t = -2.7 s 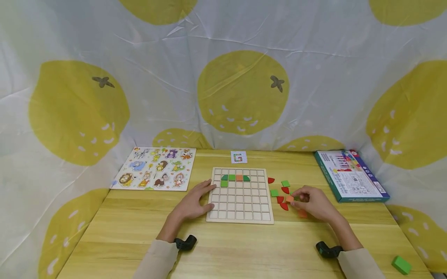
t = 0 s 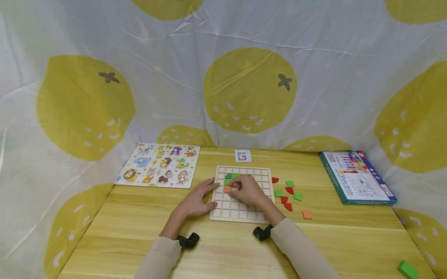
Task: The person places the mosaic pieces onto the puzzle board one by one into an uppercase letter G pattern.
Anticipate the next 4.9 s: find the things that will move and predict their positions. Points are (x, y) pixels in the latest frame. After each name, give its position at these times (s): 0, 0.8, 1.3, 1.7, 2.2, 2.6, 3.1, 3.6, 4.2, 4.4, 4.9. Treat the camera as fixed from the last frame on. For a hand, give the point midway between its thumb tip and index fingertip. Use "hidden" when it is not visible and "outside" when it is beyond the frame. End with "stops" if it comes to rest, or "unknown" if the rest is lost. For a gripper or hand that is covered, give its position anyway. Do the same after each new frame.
green square tile: (298, 197) (298, 197) (298, 197) (298, 197) (298, 197) (299, 196) (298, 195) (290, 188) (271, 186) (264, 188) (249, 191)
right hand: (224, 190) (229, 189) (256, 189) (277, 190) (291, 196) (294, 199) (294, 197) (286, 191) (267, 190) (260, 191) (244, 193)

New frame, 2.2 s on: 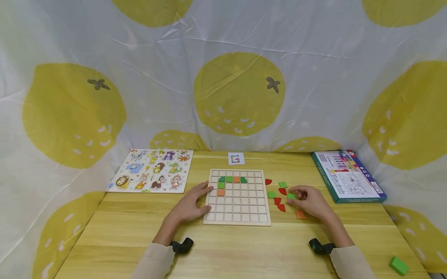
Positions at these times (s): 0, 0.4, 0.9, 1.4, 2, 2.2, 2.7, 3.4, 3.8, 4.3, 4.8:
green square tile: (291, 196) (292, 196) (290, 195) (282, 189) (263, 188) (256, 190) (241, 193) (223, 197) (221, 198) stops
right hand: (284, 197) (287, 199) (287, 197) (278, 192) (259, 191) (252, 192) (237, 196) (219, 199) (216, 200) (215, 201) (219, 200)

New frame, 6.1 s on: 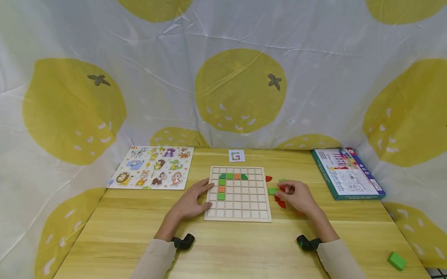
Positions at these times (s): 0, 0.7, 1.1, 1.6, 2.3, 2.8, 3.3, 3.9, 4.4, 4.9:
red quarter-circle tile: (282, 188) (283, 190) (283, 191) (281, 188) (262, 187) (243, 191) (228, 199) (220, 203) stops
right hand: (272, 191) (280, 192) (280, 193) (278, 192) (259, 191) (240, 195) (224, 202) (217, 206) stops

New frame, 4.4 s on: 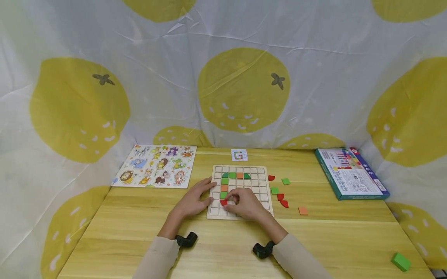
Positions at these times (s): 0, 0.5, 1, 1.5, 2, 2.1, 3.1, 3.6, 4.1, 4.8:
green square tile: (286, 181) (286, 181) (286, 181) (286, 181) (286, 181) (287, 181) (285, 184) (283, 184) (271, 186) (250, 194)
right hand: (220, 205) (219, 205) (230, 200) (256, 191) (279, 185) (282, 184) (282, 185) (280, 186) (268, 188) (246, 196)

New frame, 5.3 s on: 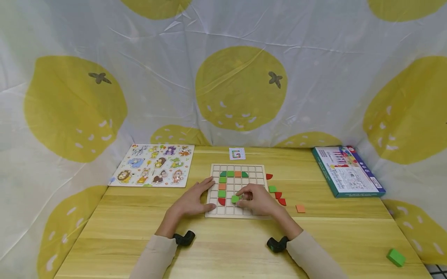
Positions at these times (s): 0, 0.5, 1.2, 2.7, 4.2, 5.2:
orange square tile: (301, 208) (301, 208) (301, 208) (301, 208) (301, 207) (286, 196)
right hand: (232, 201) (227, 204) (226, 204) (278, 197) (295, 208) (281, 198)

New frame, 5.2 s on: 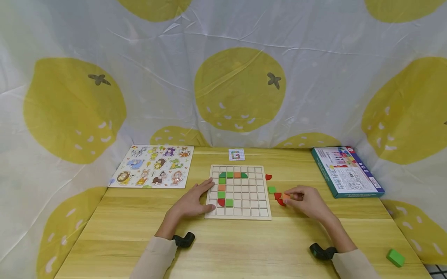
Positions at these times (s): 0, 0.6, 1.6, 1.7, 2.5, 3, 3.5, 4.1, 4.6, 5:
orange square tile: (285, 196) (269, 196) (242, 201) (239, 202) stops
right hand: (281, 199) (263, 199) (235, 204) (234, 204) (231, 205) (232, 205) (245, 197) (264, 181) stops

